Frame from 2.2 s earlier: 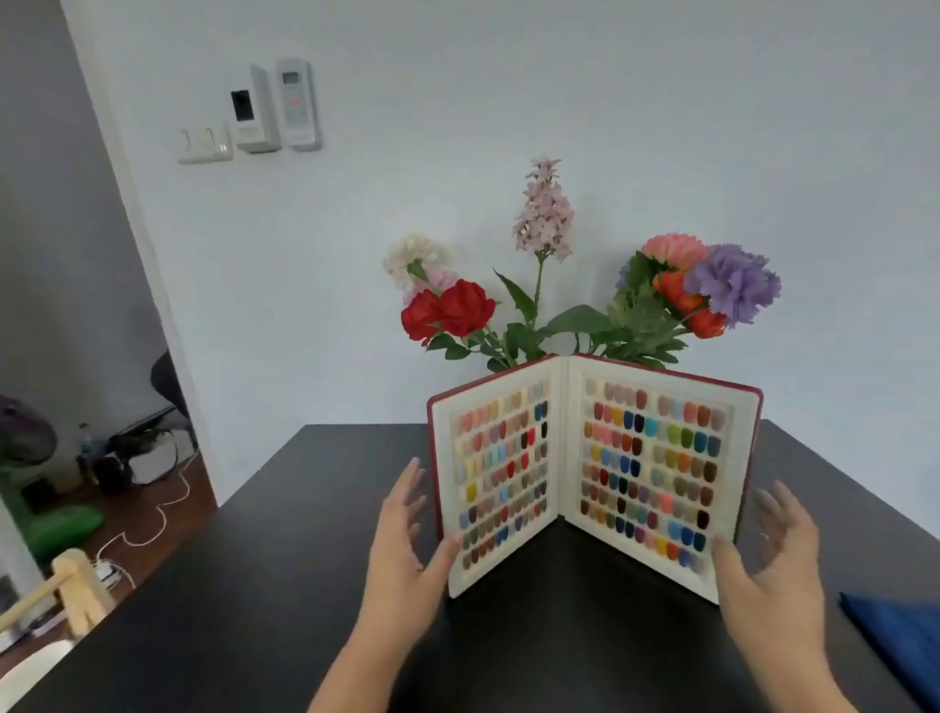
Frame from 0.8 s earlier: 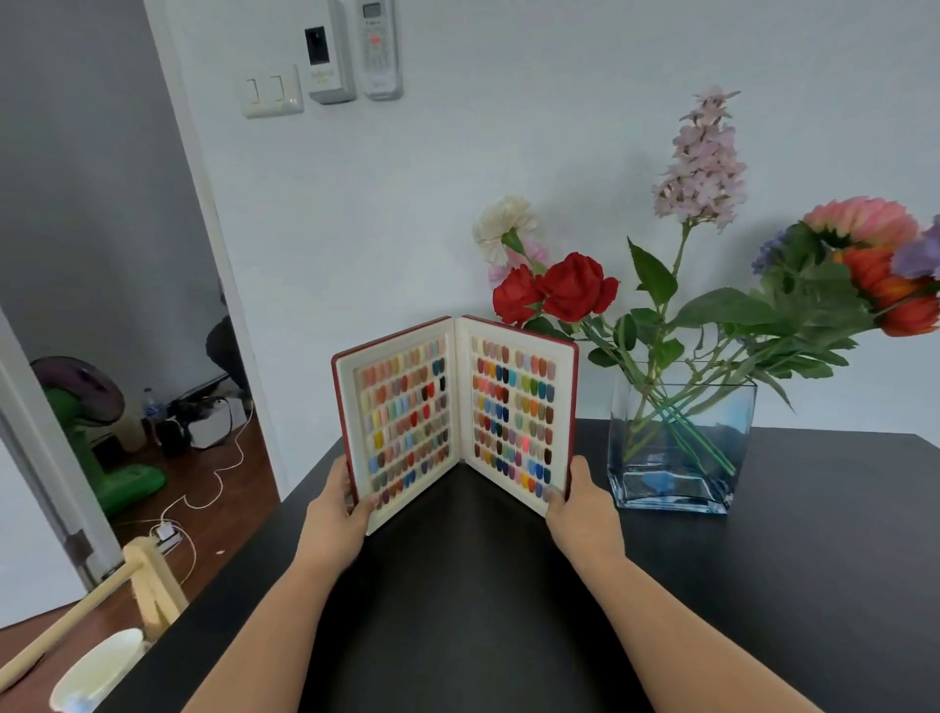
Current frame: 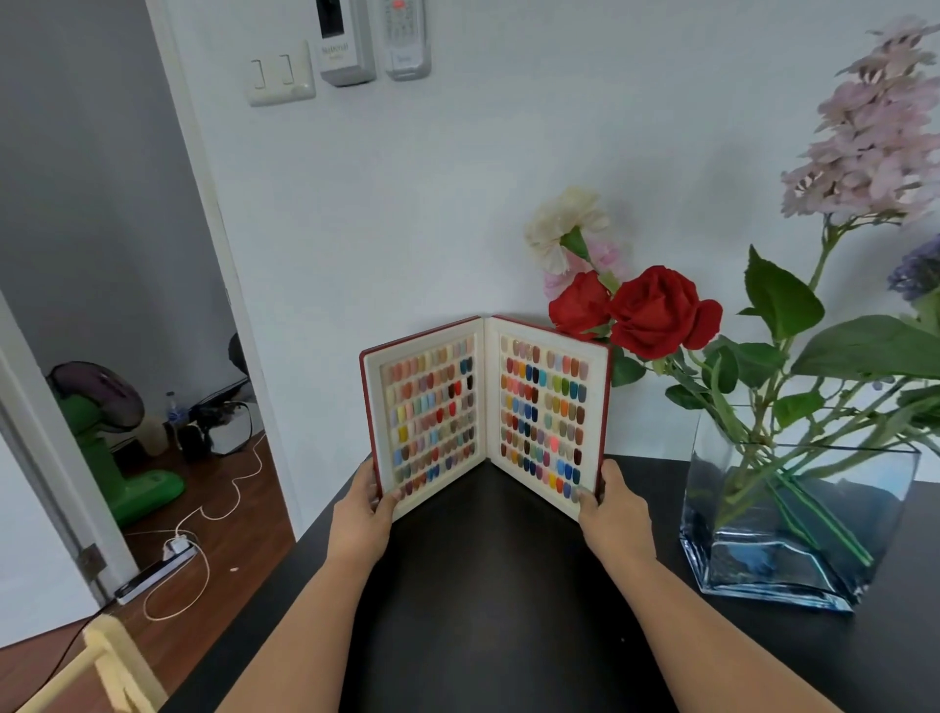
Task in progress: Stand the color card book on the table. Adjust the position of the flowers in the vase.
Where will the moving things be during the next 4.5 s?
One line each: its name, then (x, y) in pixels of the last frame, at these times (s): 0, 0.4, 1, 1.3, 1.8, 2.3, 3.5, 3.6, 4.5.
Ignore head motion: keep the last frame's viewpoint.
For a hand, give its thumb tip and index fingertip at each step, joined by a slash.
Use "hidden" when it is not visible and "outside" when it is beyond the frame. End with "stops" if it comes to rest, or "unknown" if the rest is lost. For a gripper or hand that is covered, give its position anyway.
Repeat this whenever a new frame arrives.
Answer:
color card book: (486, 412) (500, 399) (522, 400) (606, 408) stops
bunch of mixed flowers with red roses: (764, 345) (764, 345) (764, 345) (764, 345) (767, 324) (765, 312) (781, 308) (774, 310) (794, 333)
pink carnation: (590, 262) (590, 262) (590, 262) (590, 262) (590, 262) (712, 185) (640, 262) (648, 258) (711, 271)
pale pink lilac sprig: (867, 140) (867, 140) (867, 140) (867, 140) (867, 140) (873, 149) outside outside outside
left hand: (400, 492)/(383, 459) (418, 476)/(403, 445) (439, 488)/(404, 437) (536, 457)/(543, 437) (729, 379)/(675, 371) (729, 377)/(723, 369) (732, 376)/(703, 353) (737, 383)/(703, 357) (809, 418)/(697, 339)
right hand: (575, 491)/(594, 466) (582, 476)/(600, 455) (606, 486)/(639, 465) (675, 499)/(662, 484) (833, 349)/(824, 306) (774, 330)/(777, 301) (869, 281)/(859, 281) (841, 316)/(832, 318) outside

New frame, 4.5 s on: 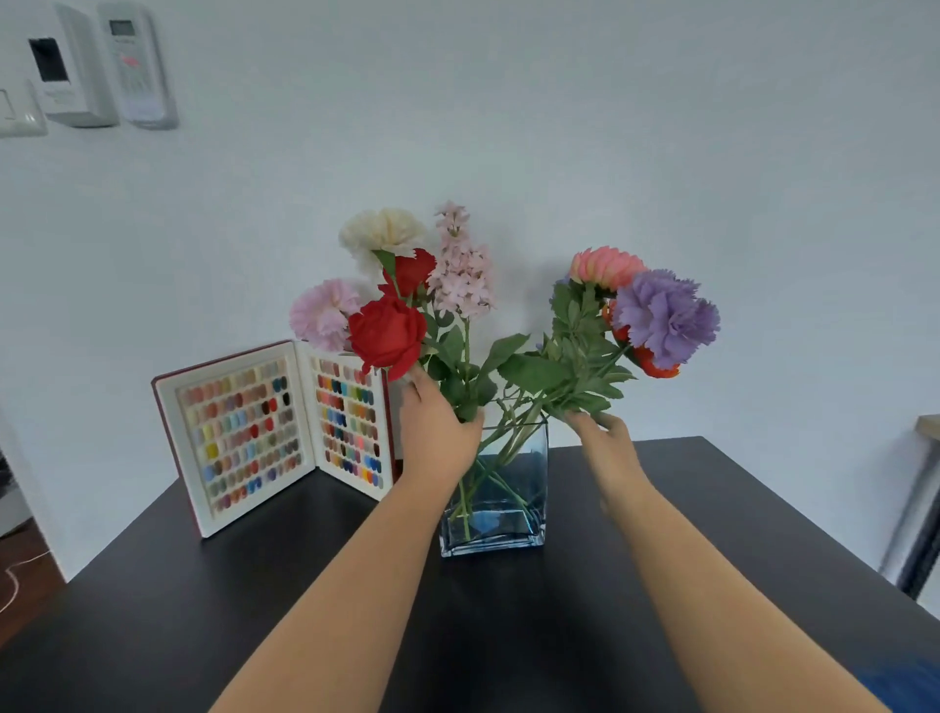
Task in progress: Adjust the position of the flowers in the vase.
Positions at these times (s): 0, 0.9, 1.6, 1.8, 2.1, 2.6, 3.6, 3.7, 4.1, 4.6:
bunch of mixed flowers with red roses: (492, 345) (493, 312) (470, 336) (461, 347) (457, 348) (466, 346) (487, 330) (490, 329) (500, 328) (492, 324)
pink carnation: (326, 315) (331, 307) (331, 307) (331, 307) (331, 307) (343, 263) (309, 102) (322, 101) (309, 81) (387, 236)
purple carnation: (664, 316) (586, 242) (540, 281) (544, 285) (537, 287) (537, 287) (539, 279) (539, 288) (578, 282) (575, 283)
pale pink lilac sprig: (460, 269) (472, 257) (432, 272) (407, 281) (407, 281) (407, 281) (416, 225) (410, 237) (422, 261) (413, 278)
left hand: (481, 408)/(407, 357) (464, 387)/(443, 333) (466, 406)/(424, 351) (426, 404)/(409, 361) (394, 419)/(406, 414) (420, 387)/(436, 384) (394, 302)/(373, 238) (396, 295)/(378, 244) (400, 278)/(402, 263) (430, 382)/(428, 320)
right hand: (566, 411)/(581, 415) (517, 361)/(523, 337) (492, 403)/(512, 357) (508, 409)/(534, 363) (519, 399)/(552, 358) (517, 430)/(545, 393) (437, 371)/(470, 363) (451, 371)/(473, 377) (477, 375)/(496, 379) (470, 360)/(486, 366)

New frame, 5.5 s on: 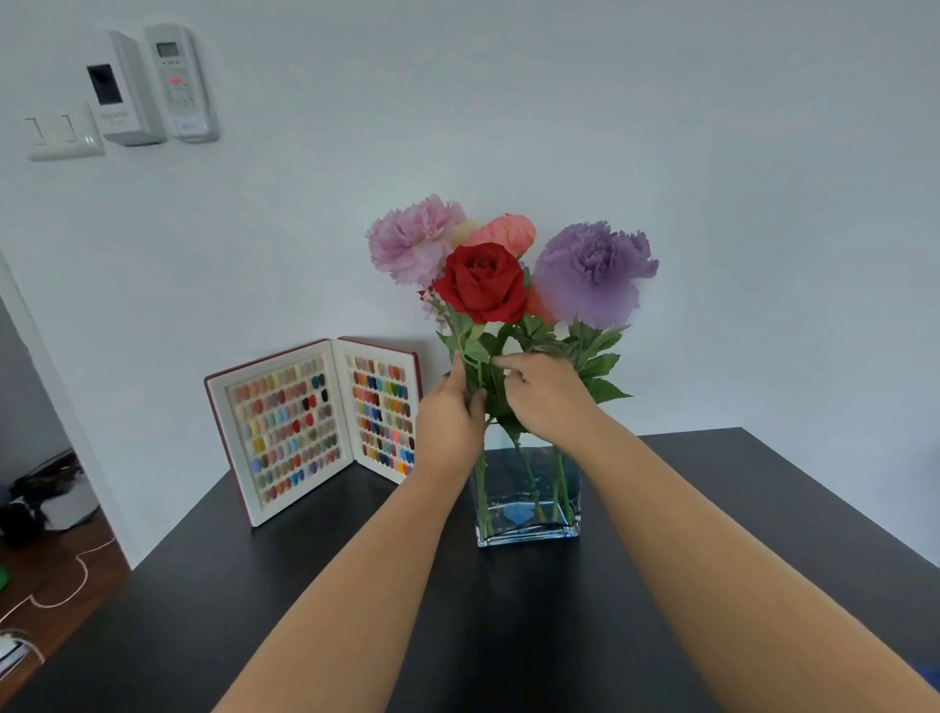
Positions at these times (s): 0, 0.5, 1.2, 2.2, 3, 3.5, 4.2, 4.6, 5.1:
pink carnation: (414, 241) (419, 239) (416, 225) (413, 232) (392, 242) (392, 243) (370, 253) (362, 265) (357, 273)
purple carnation: (593, 273) (590, 269) (637, 109) (606, 70) (495, 276) (502, 249) (532, 235) (533, 232) (579, 244)
pale pink lilac sprig: (433, 304) (435, 305) (432, 293) (425, 296) (431, 285) stops
left hand: (477, 391)/(464, 344) (500, 389)/(472, 353) (472, 372)/(458, 339) (473, 376)/(457, 348) (491, 400)/(467, 360) (515, 356)/(510, 366) (529, 350)/(523, 357) (528, 366)/(525, 369) (536, 375)/(522, 392)
right hand: (519, 368)/(494, 362) (561, 374)/(568, 362) (583, 261)/(583, 274) (532, 237)/(539, 266) (504, 380)/(529, 330) (531, 357)/(554, 330) (570, 362)/(582, 357) (569, 379)/(576, 344) (599, 406)/(622, 354)

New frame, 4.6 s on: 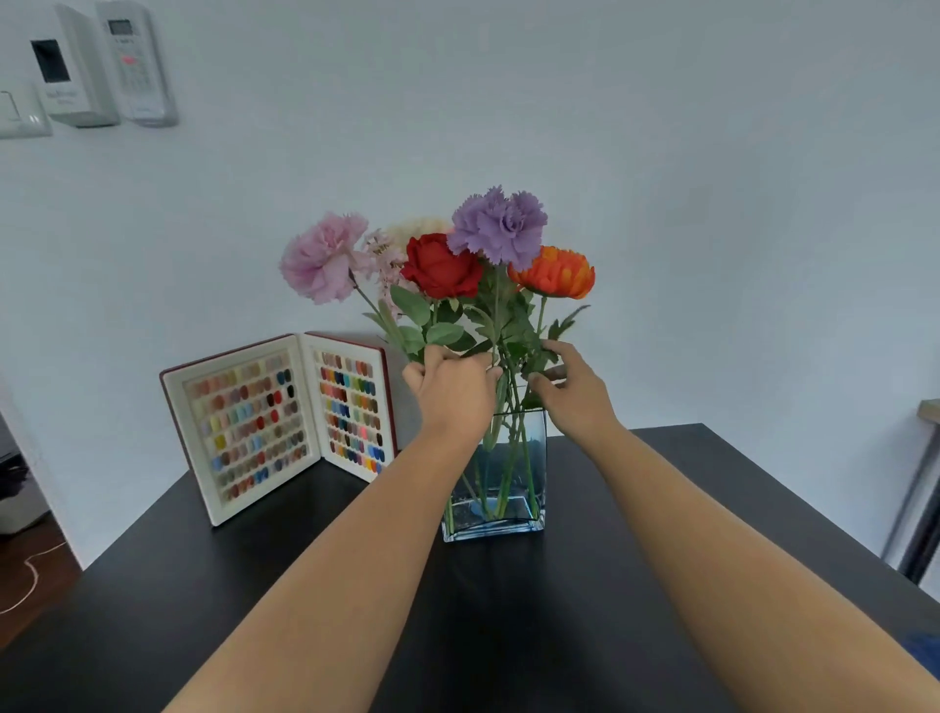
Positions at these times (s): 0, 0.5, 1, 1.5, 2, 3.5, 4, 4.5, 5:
bunch of mixed flowers with red roses: (477, 312) (477, 324) (477, 324) (477, 324) (477, 324) (488, 330) (482, 329) (474, 321) (489, 324)
pink carnation: (325, 257) (317, 265) (284, 331) (313, 317) (448, 239) (421, 273) (396, 272) (402, 228) (426, 224)
purple carnation: (498, 228) (541, 241) (541, 241) (658, 299) (543, 241) (561, 252) (532, 251) (512, 245) (535, 245)
pale pink lilac sprig: (386, 265) (386, 265) (386, 265) (386, 265) (386, 265) (386, 265) (392, 293) (395, 309) (404, 290)
left hand: (493, 361)/(490, 365) (498, 370)/(485, 387) (427, 389)/(413, 384) (422, 379)/(416, 367) (470, 351)/(456, 334) (471, 419)/(435, 380) (472, 392)/(434, 364) (456, 387)/(431, 355) (473, 394)/(454, 348)
right hand: (532, 374)/(541, 340) (560, 401)/(584, 350) (541, 396)/(546, 378) (559, 368)/(571, 368) (501, 340)/(511, 334) (534, 391)/(526, 366) (493, 385)/(498, 365) (490, 378)/(507, 375) (495, 388)/(513, 378)

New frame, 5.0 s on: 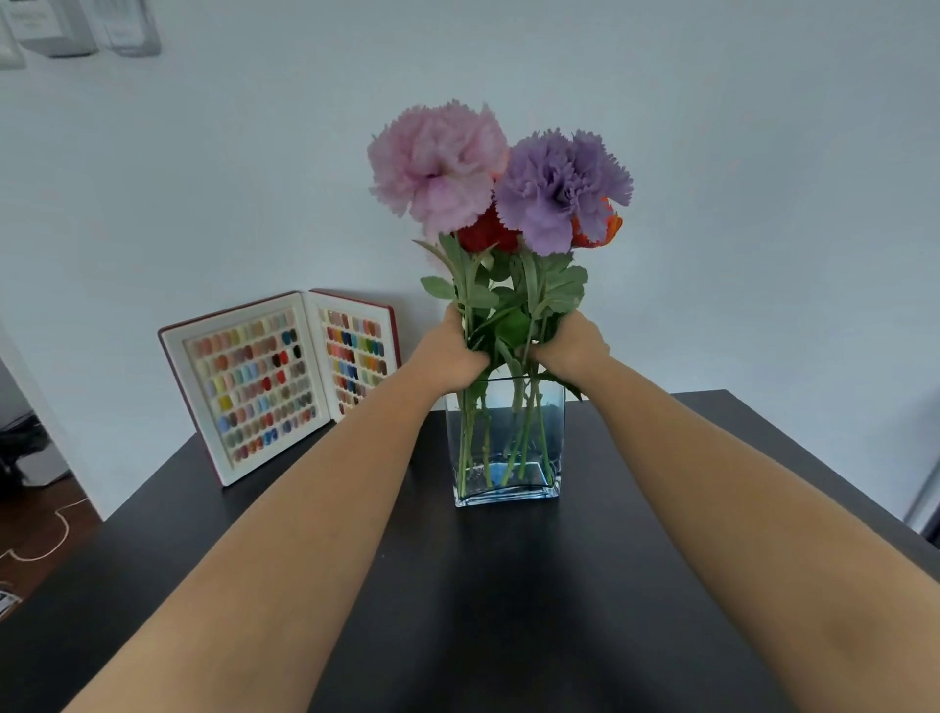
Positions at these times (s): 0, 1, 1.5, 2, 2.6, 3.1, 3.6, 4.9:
bunch of mixed flowers with red roses: (507, 279) (508, 267) (508, 267) (512, 273) (477, 278) (470, 281) (484, 276) (499, 288)
pink carnation: (438, 165) (295, 124) outside outside outside outside (516, 132) (581, 176)
purple carnation: (561, 188) (679, 241) stops
pale pink lilac sprig: (411, 242) (432, 198) stops
left hand: (487, 357)/(468, 307) (442, 255)/(425, 229) (576, 99)/(519, 67) (495, 327)/(501, 304) (457, 335)/(431, 289) (428, 328)/(424, 289) (429, 315)/(445, 282) (400, 340)/(385, 323)
right hand: (511, 350)/(530, 340) (513, 325)/(501, 288) (519, 178)/(512, 186) (636, 76)/(620, 58) (539, 164)/(525, 157) (525, 194)/(512, 188) (512, 302)/(510, 307) (617, 355)/(624, 339)

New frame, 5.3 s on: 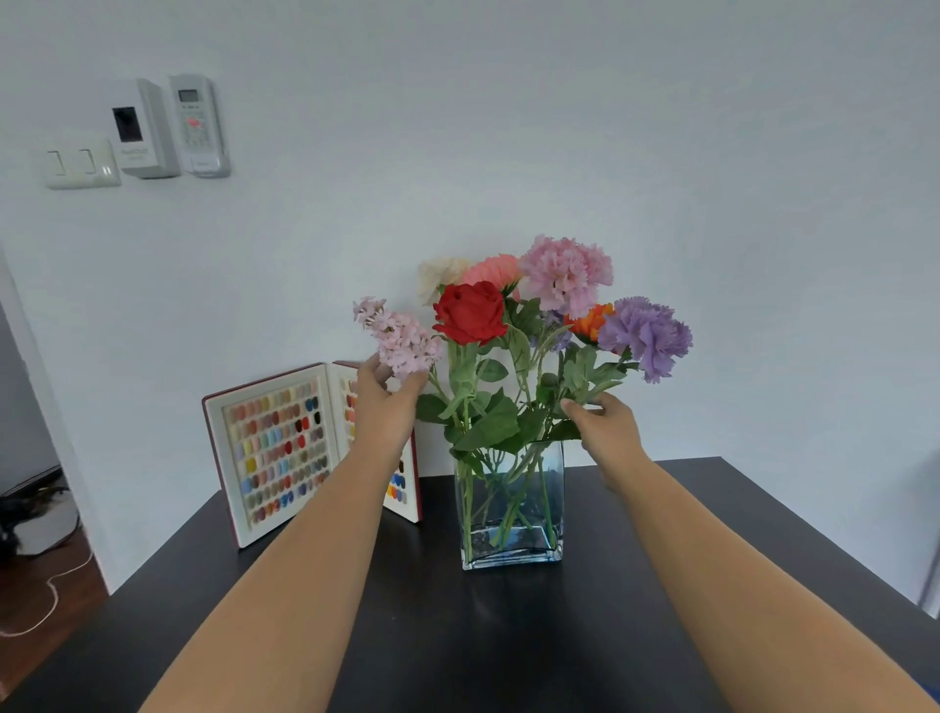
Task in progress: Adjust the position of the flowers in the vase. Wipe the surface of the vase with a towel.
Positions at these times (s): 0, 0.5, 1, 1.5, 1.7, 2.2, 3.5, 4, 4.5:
dark blue towel: outside outside outside outside outside outside (641, 562) (495, 483) (471, 504)
left hand: (423, 370)/(385, 354) (436, 383)/(377, 362) (470, 462)/(429, 431) (688, 600)/(679, 548) (799, 681)/(758, 600) outside/(872, 705) (465, 544)/(478, 538) (449, 450)/(449, 434) (454, 456)/(466, 427)
right hand: (561, 401)/(566, 404) (566, 415)/(576, 431) (599, 438)/(604, 426) (823, 570)/(807, 549) outside/(926, 637) outside (615, 528)/(600, 491) (535, 485)/(519, 452) (469, 511)/(467, 482)

